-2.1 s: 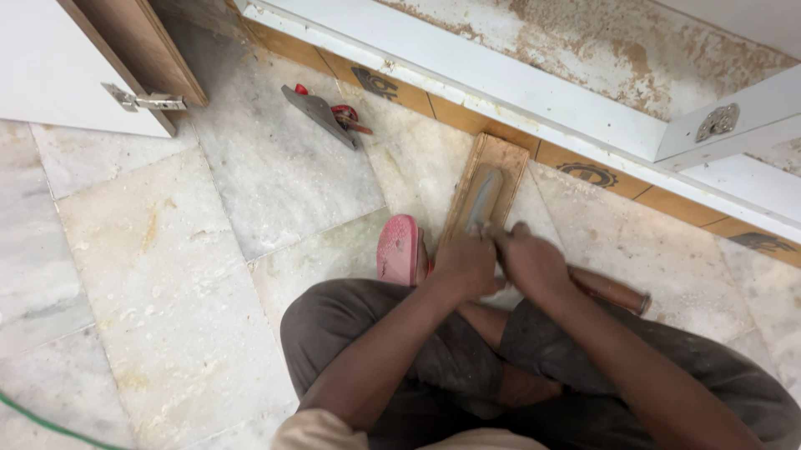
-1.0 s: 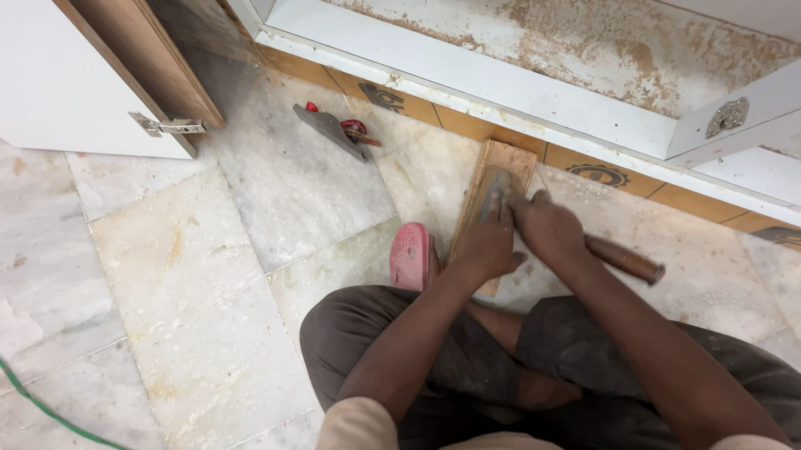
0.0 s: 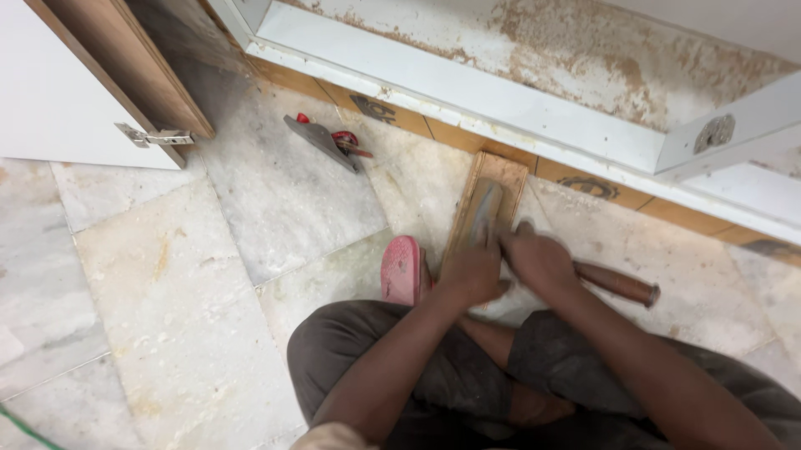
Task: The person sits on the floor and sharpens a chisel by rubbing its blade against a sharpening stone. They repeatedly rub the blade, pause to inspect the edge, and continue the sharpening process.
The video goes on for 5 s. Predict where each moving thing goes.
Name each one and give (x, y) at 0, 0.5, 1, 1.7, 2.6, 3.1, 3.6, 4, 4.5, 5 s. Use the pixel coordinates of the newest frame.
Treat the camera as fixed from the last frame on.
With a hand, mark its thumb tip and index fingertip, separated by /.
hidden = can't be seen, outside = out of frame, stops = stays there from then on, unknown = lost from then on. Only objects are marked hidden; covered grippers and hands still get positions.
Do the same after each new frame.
wide chisel with brown wooden handle: (572, 267) (575, 245) (574, 261) (574, 248) (573, 261) (557, 268) (562, 248) (558, 247) (562, 262) (559, 275)
left hand: (511, 277)/(492, 222) (511, 272)/(497, 217) (503, 267)/(499, 239) (498, 260)/(497, 214) (495, 266)/(489, 235) (482, 273)/(478, 244) (488, 264)/(488, 219) (488, 272)/(485, 227) (499, 277)/(487, 233) (493, 281)/(479, 250)
right hand: (511, 239)/(502, 224) (512, 234)/(508, 219) (513, 240)/(500, 224) (513, 232)/(506, 216) (507, 243)/(489, 223) (498, 240)/(483, 221) (499, 242)/(487, 216) (500, 237)/(492, 217) (499, 246)/(491, 222) (496, 253)/(483, 234)

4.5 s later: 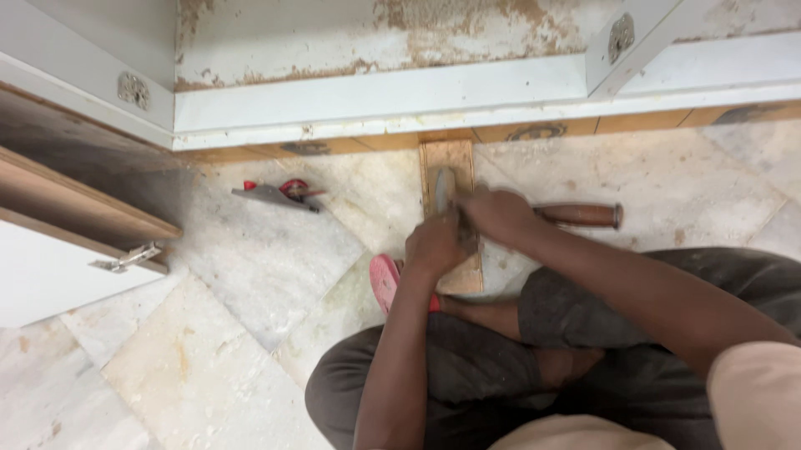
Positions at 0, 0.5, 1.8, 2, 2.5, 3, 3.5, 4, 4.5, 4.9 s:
wide chisel with brown wooden handle: (534, 212) (538, 226) (534, 202) (542, 230) (533, 204) (533, 205) (544, 228) (538, 208) stops
left hand: (479, 251)/(454, 213) (476, 256)/(455, 230) (483, 247)/(448, 195) (484, 255)/(460, 229) (484, 245)/(447, 197) (482, 248)/(450, 200) (488, 253)/(456, 207) (491, 251)/(451, 201) (494, 245)/(459, 196) (488, 239)/(458, 198)

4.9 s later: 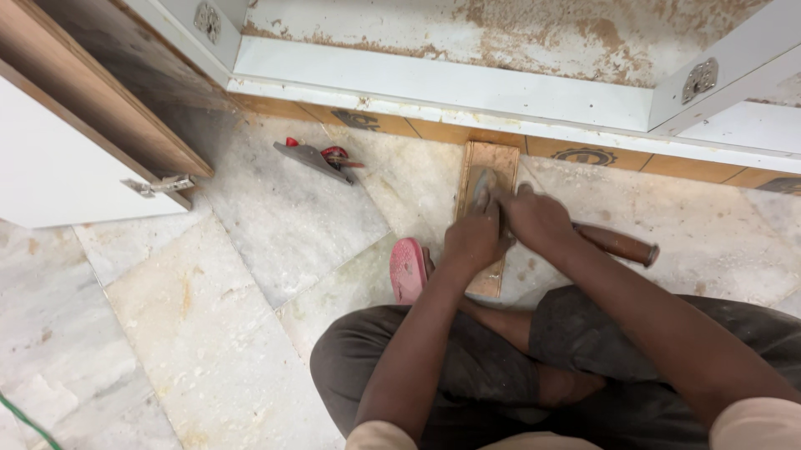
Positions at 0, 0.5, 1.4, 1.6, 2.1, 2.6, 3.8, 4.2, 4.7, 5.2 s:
wide chisel with brown wooden handle: (572, 228) (574, 249) (569, 218) (573, 247) (573, 235) (573, 220) (571, 233) (570, 241) (571, 244) (581, 243)
left hand: (515, 248)/(494, 201) (506, 252)/(487, 213) (509, 245)/(490, 209) (501, 251)/(486, 230) (504, 247)/(488, 222) (506, 248)/(489, 199) (504, 252)/(487, 208) (508, 261)/(485, 215) (509, 258)/(485, 219) (497, 209)/(476, 173)
right hand: (510, 218)/(496, 198) (508, 223)/(486, 201) (507, 220)/(492, 197) (503, 222)/(491, 203) (507, 218)/(491, 194) (508, 215)/(494, 193) (502, 223)/(488, 199) (503, 224)/(486, 199) (504, 228)/(486, 204) (560, 186)/(536, 193)

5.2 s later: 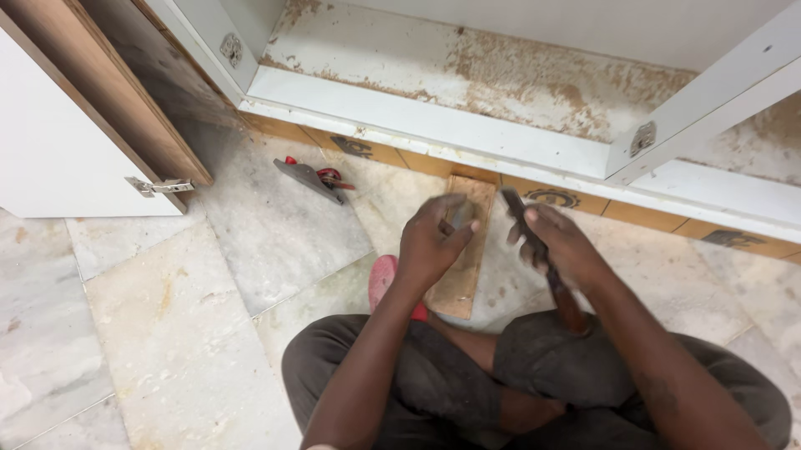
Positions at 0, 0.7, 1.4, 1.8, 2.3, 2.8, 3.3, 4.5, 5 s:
wide chisel with brown wooden handle: (547, 265) (547, 357) (536, 379) (535, 359) (599, 306) (588, 300) (576, 299) (545, 257) (548, 259)
left hand: (473, 228)/(457, 196) (518, 317)/(515, 287) (495, 367)/(497, 357) (500, 355)/(480, 366) (412, 304)/(460, 256) (481, 273)/(468, 249) (482, 279)/(468, 253) (478, 287)/(472, 242) (472, 276)/(466, 237)
right hand: (529, 211)/(510, 219) (556, 282)/(500, 307) (541, 319)/(464, 325) (529, 326)/(462, 316) (495, 318)/(514, 260) (489, 305)/(510, 254) (494, 315)/(501, 259) (481, 251)/(468, 229) (479, 247)/(468, 229)

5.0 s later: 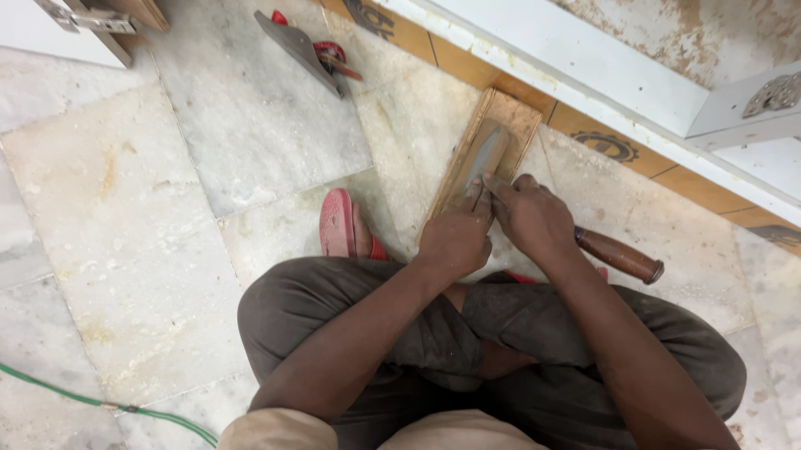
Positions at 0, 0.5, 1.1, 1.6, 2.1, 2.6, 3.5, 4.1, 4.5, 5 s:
wide chisel with brown wooden handle: (572, 233) (567, 230) (569, 242) (572, 224) (569, 218) (567, 241) (575, 218) (561, 238) (564, 228) (566, 214)

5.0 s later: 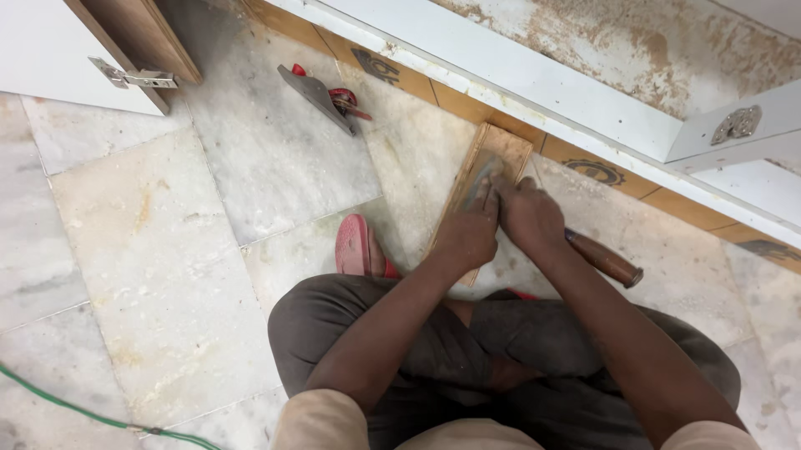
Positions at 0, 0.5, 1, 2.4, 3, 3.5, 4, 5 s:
wide chisel with brown wooden handle: (564, 233) (565, 263) (576, 229) (571, 245) (573, 258) (569, 253) (569, 240) (568, 239)
left hand: (485, 244)/(488, 199) (503, 261)/(492, 197) (502, 256)/(497, 198) (502, 259)/(493, 201) (505, 251)/(496, 197) (502, 254)/(494, 199) (502, 261)/(491, 207) (503, 249)/(490, 194)

